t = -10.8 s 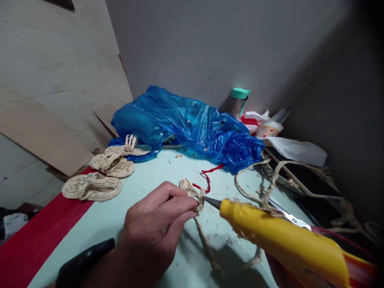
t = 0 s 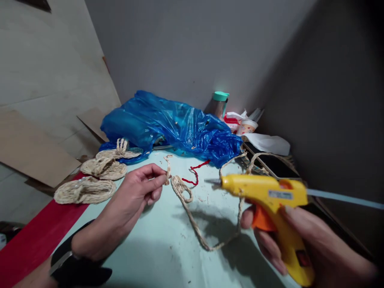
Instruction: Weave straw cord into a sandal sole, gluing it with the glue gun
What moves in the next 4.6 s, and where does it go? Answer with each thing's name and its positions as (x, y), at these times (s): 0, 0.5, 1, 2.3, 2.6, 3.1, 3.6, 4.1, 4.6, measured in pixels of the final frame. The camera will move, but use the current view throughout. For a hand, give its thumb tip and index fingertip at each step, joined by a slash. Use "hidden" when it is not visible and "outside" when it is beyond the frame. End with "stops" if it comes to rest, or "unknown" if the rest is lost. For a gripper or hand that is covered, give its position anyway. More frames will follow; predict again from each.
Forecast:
yellow glue gun: (273, 204) (293, 239) (318, 284) stops
coiled straw cord sole with trailing cord: (181, 189) (181, 189) (184, 187) (201, 198) (216, 196) (219, 200) (217, 205) (224, 213) (228, 218)
short red string: (195, 174) (195, 174) (195, 174) (195, 174) (195, 174) (195, 174) (195, 174) (218, 181) (213, 179)
left hand: (172, 176)/(165, 178) (170, 174)/(164, 172) (181, 185)/(179, 191) (199, 190)/(197, 193) (219, 197)/(217, 201) (223, 201)/(222, 205) (227, 213)/(224, 215) (226, 220)/(224, 224) (225, 219)/(225, 224)

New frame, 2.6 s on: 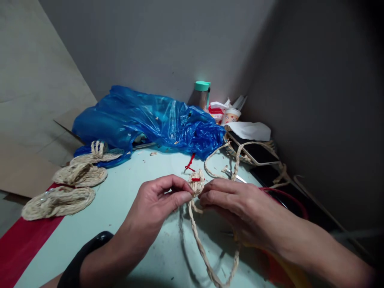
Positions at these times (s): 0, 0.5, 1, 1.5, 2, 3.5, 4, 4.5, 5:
coiled straw cord sole with trailing cord: (196, 190) (200, 194) (198, 199) (204, 206) (208, 211) (201, 208) (201, 210) (203, 214) (202, 215)
short red string: (190, 167) (190, 167) (190, 167) (198, 174) stops
left hand: (194, 193)/(193, 197) (201, 196)/(199, 199) (204, 207)/(200, 210) (204, 214)/(202, 218) (203, 213)/(203, 218) (197, 198)/(195, 198) (204, 211)/(195, 202) (206, 208)/(201, 204) (206, 213)/(203, 202)
right hand: (216, 208)/(202, 216) (218, 207)/(215, 194) (217, 209)/(211, 184) (222, 198)/(210, 201) (221, 211)/(219, 219) (237, 228)/(234, 237) (233, 231)/(224, 235) (223, 229)/(216, 236) (217, 232)/(209, 235)

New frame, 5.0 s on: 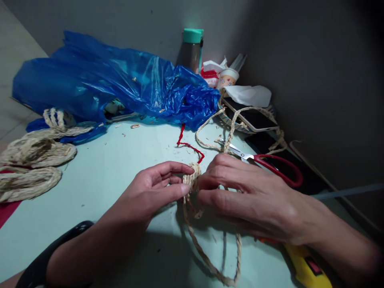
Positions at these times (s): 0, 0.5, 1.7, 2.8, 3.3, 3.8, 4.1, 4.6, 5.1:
coiled straw cord sole with trailing cord: (191, 186) (191, 189) (193, 199) (194, 199) (193, 199) (194, 205) (195, 191) (191, 185) (187, 181)
left hand: (195, 183)/(193, 172) (197, 184)/(197, 173) (198, 189)/(208, 173) (187, 179)/(205, 173) (189, 178)/(205, 173) (196, 184)/(208, 182) (199, 189)/(206, 173) (199, 187)/(194, 167) (195, 184)/(185, 156)
right hand: (208, 202)/(199, 206) (207, 210)/(192, 209) (213, 210)/(195, 208) (221, 218)/(200, 208) (213, 226)/(201, 218) (200, 241)/(206, 233) (209, 225)/(200, 218) (207, 206)/(193, 203) (199, 197)/(191, 196)

